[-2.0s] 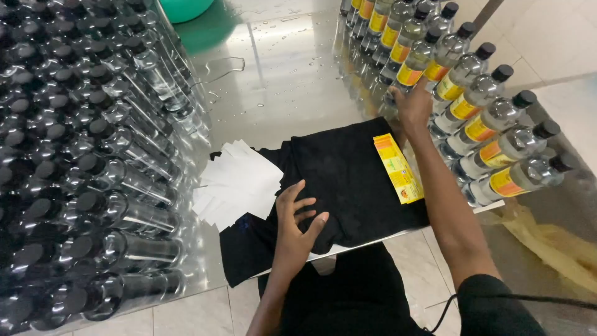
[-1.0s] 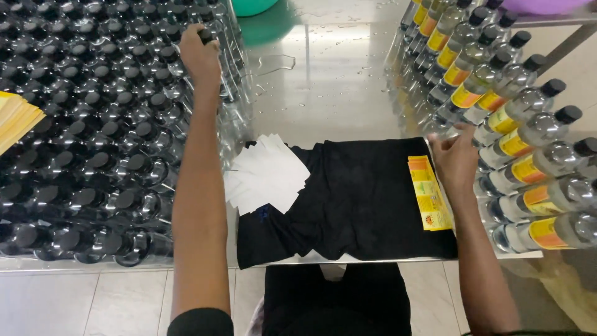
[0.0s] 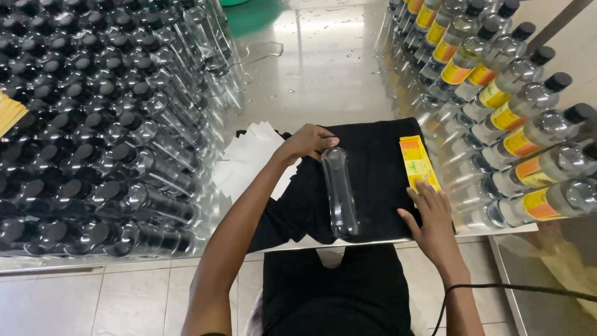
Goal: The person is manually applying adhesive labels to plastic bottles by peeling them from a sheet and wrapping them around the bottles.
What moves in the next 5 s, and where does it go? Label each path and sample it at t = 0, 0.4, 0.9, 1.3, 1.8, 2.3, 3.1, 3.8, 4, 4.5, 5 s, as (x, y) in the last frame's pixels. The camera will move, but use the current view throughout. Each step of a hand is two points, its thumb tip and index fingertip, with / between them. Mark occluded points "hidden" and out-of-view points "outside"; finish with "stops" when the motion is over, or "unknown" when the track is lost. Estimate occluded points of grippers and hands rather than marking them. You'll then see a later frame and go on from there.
yellow adhesive label: (419, 168) (419, 168) (418, 170) (417, 170) (383, 172) (346, 192) (364, 210) (371, 206) (346, 226) (351, 237) (350, 218)
white label backing strip: hidden hidden hidden hidden (383, 171) (346, 192) (363, 208) (334, 198) (314, 193) (322, 275) (336, 248)
left hand: (341, 141)/(338, 138) (333, 144)/(334, 142) (328, 212)/(314, 180) (319, 231)/(312, 207) (328, 221)/(325, 217) (309, 184)/(308, 179) (352, 205)/(352, 198) (307, 191)/(303, 186) (293, 180)/(284, 178) (348, 229)/(346, 217) (287, 229)/(294, 223)
right hand: (399, 212)/(408, 190) (407, 208)/(408, 193) (428, 192)/(422, 183) (430, 183)/(427, 179) (422, 187)/(428, 180) (379, 205)/(383, 195) (359, 207)/(362, 193) (392, 210)/(391, 218) (358, 247)/(355, 243) (367, 233)/(363, 230) (378, 221)/(376, 220)

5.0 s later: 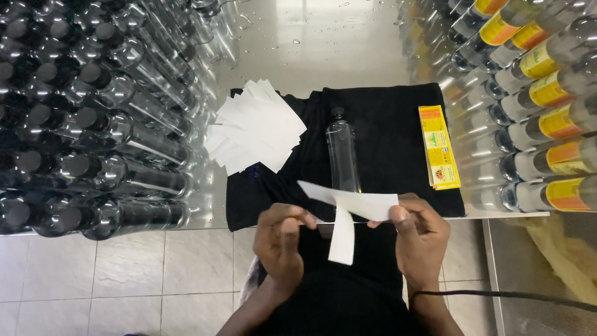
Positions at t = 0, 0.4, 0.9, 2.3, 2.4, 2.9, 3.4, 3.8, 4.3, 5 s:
yellow adhesive label: (359, 202) (356, 213) (346, 210) (345, 157) (352, 163) (359, 202) (361, 193) (353, 177) (348, 157) (347, 155)
white label backing strip: (342, 235) (344, 171) (331, 202) (236, 109) stops
left hand: (291, 221)/(299, 212) (359, 238)/(353, 209) (316, 195)/(323, 192) (323, 167)/(313, 155) (332, 172)/(322, 157) (356, 212)/(347, 171) (352, 221)/(346, 206) (336, 178)/(328, 177) (333, 158)/(325, 148) (332, 155)/(324, 147)
right hand: (392, 209)/(388, 206) (363, 218)/(363, 212) (368, 219)/(371, 217) (369, 210)/(357, 181) (377, 201)/(372, 170) (363, 203)/(368, 192) (375, 197)/(374, 196) (369, 176)/(372, 179) (361, 153)/(364, 154) (362, 150)/(364, 147)

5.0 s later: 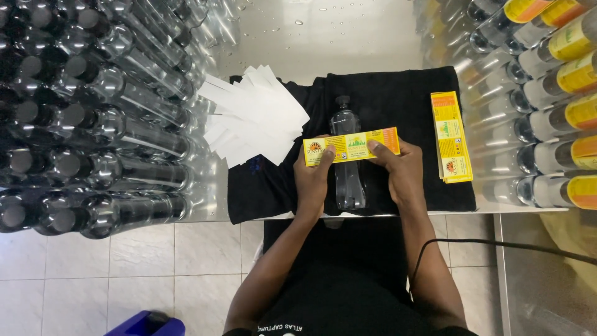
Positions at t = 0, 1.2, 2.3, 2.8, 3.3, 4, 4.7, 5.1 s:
right hand: (367, 142)/(370, 138) (370, 139)/(373, 138) (369, 139)/(372, 138) (370, 139)/(372, 139) (369, 140)/(372, 139) (369, 140)/(373, 139) (363, 146)/(371, 141) (389, 184)/(387, 136)

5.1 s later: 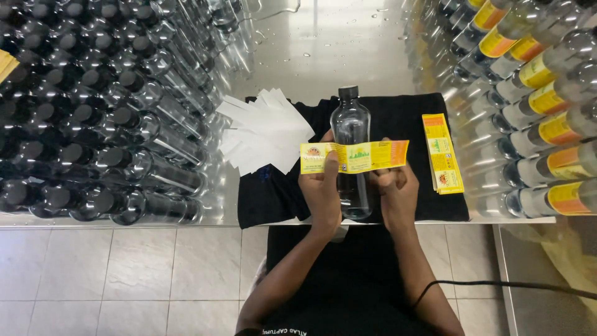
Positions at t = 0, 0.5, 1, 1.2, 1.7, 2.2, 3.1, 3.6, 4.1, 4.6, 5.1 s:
clear plastic bottle with black cap: (353, 156) (382, 152) (376, 156) (362, 158) (346, 164) (338, 178) (330, 190) (327, 196) (329, 195) (348, 169) (346, 173)
yellow adhesive label: (354, 157) (381, 161) (379, 182) (361, 164) (347, 167) (338, 179) (331, 191) (328, 197) (330, 196) (347, 180) (351, 181)
left hand: (341, 156)/(329, 137) (327, 179)/(302, 150) (357, 196)/(352, 155) (332, 178)/(345, 147) (311, 164)/(339, 144) (320, 162)/(326, 142) (310, 174)/(343, 172) (305, 190)/(348, 187) (314, 191)/(358, 196) (327, 182)/(325, 148) (333, 177)/(329, 146)
right hand: (386, 179)/(384, 145) (372, 192)/(368, 167) (350, 190)/(396, 157) (358, 189)/(391, 159) (347, 187)/(379, 163) (343, 203)/(377, 181) (339, 211)/(366, 188) (335, 217)/(362, 193) (342, 218)/(366, 199) (344, 206)/(386, 181) (349, 216)/(356, 185)

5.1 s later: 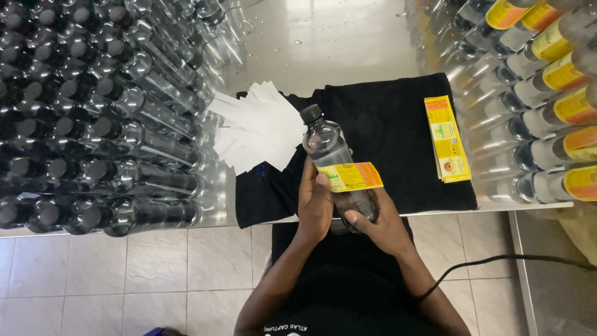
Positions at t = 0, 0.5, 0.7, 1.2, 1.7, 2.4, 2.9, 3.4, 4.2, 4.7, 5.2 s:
clear plastic bottle with black cap: (340, 169) (339, 168) (340, 171) (344, 172) (340, 169) (337, 167) (335, 168) (332, 168) (330, 177) (341, 178) (341, 177)
left hand: (324, 176)/(320, 141) (345, 186)/(319, 141) (339, 182)/(319, 140) (344, 189)/(320, 146) (336, 177)/(316, 142) (339, 169)/(313, 141) (339, 168)/(308, 142) (336, 171)/(306, 141) (330, 180)/(318, 148) (352, 198)/(324, 148) (345, 190)/(326, 146)
right hand: (344, 215)/(352, 180) (343, 216)/(356, 181) (346, 219)/(357, 181) (352, 216)/(356, 179) (374, 190)/(370, 174) (364, 170)/(373, 178) (367, 177)/(374, 187) (362, 175)/(372, 176) (340, 219)/(348, 185) (351, 220)/(373, 170) (347, 223)/(381, 169)

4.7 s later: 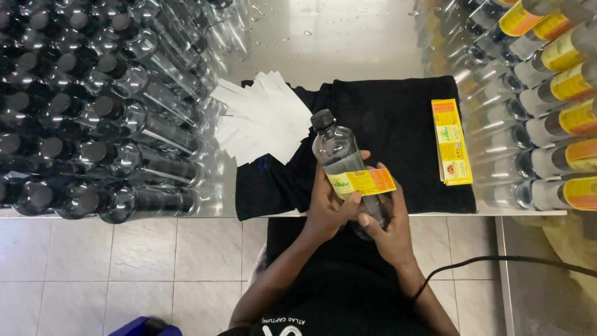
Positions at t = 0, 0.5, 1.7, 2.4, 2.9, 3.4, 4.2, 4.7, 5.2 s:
clear plastic bottle with black cap: (350, 175) (351, 174) (347, 175) (339, 181) (346, 178) (337, 181) stops
yellow adhesive label: (357, 182) (356, 182) (349, 183) (341, 183) (346, 181) (338, 183) (336, 182) (339, 179) (340, 178)
left hand: (361, 196)/(335, 144) (355, 187)/(337, 141) (343, 182)/(330, 143) (340, 186)/(315, 146) (361, 198)/(319, 148) (340, 184)/(312, 145) (351, 189)/(308, 146) (340, 181)/(317, 143) (344, 176)/(322, 142)
right hand: (359, 218)/(381, 169) (355, 220)/(390, 168) (349, 219)/(401, 175) (346, 221)/(398, 184) (350, 211)/(407, 182) (344, 211)/(394, 187) (344, 210)/(393, 189) (348, 206)/(398, 185) (348, 204)/(400, 183)

